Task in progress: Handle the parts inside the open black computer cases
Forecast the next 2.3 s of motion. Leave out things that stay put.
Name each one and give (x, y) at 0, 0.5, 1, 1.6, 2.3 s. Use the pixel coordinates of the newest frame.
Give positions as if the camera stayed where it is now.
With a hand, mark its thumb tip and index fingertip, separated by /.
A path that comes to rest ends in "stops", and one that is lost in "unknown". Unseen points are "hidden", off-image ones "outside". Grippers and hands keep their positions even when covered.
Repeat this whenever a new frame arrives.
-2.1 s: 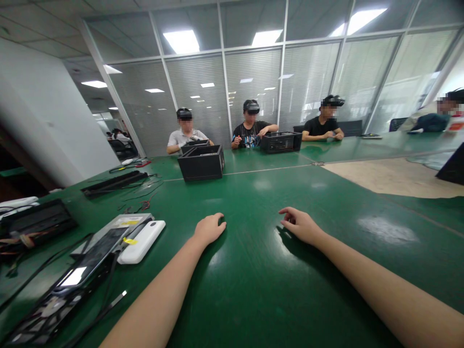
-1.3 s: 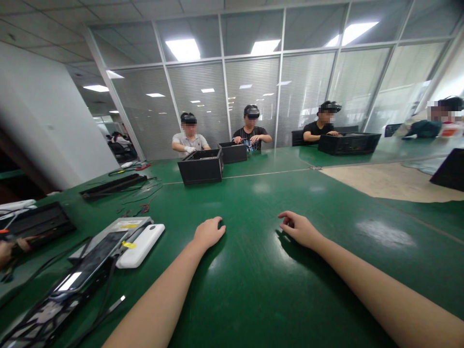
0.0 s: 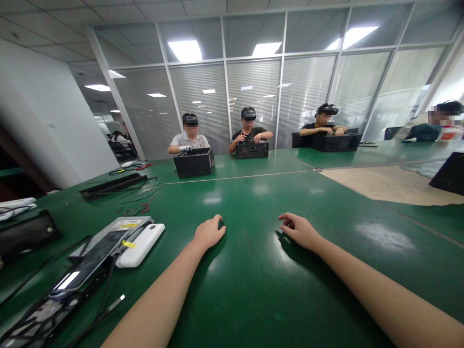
black computer case with silver heatsink: (450, 174) (450, 174) (450, 174) (450, 174) (396, 187)
right hand: (283, 227)/(279, 221) (282, 227)/(279, 223) (283, 227)/(279, 223) (282, 228)/(277, 223) (286, 178)/(298, 165)

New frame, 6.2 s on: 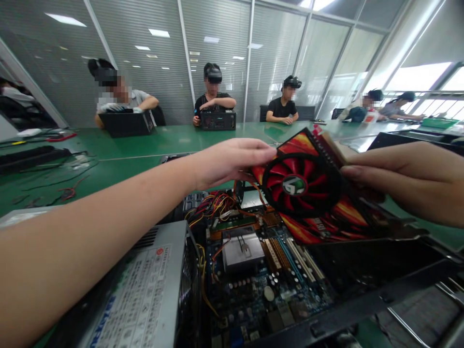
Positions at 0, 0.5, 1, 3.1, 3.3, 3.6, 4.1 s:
black computer case with silver heatsink: (246, 261) (246, 261) (246, 261) (185, 194) (159, 154) (143, 135) (143, 135)
red graphics card: (319, 193) (279, 199) (295, 230) (157, 118) stops
black computer case with mesh vents and black fan: (413, 143) (413, 143) (413, 143) (413, 143) (413, 143) (413, 143) (342, 162)
left hand: (273, 154)/(281, 160) (268, 191)/(260, 186) (265, 184)/(251, 195) unknown

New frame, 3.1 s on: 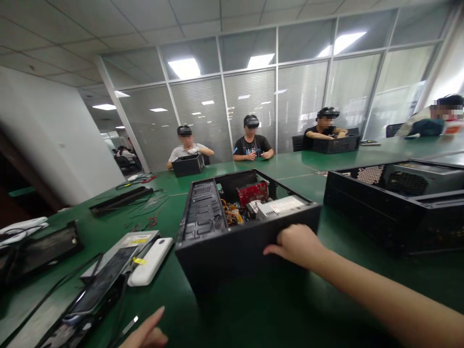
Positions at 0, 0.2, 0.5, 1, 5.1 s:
black computer case with silver heatsink: (246, 224) (220, 189) (186, 168) stops
black computer case with mesh vents and black fan: (399, 203) (399, 203) (399, 203) (419, 199) (294, 264)
right hand: (265, 247)/(283, 248) (237, 224)/(241, 211) (250, 214)/(254, 199) (330, 183)/(346, 178) unknown

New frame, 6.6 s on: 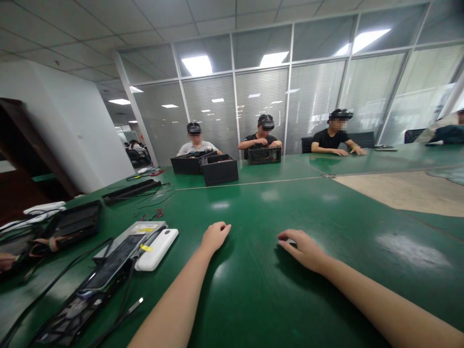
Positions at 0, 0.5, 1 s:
right hand: (281, 242)/(278, 239) (291, 241)/(287, 240) (290, 244)/(286, 237)

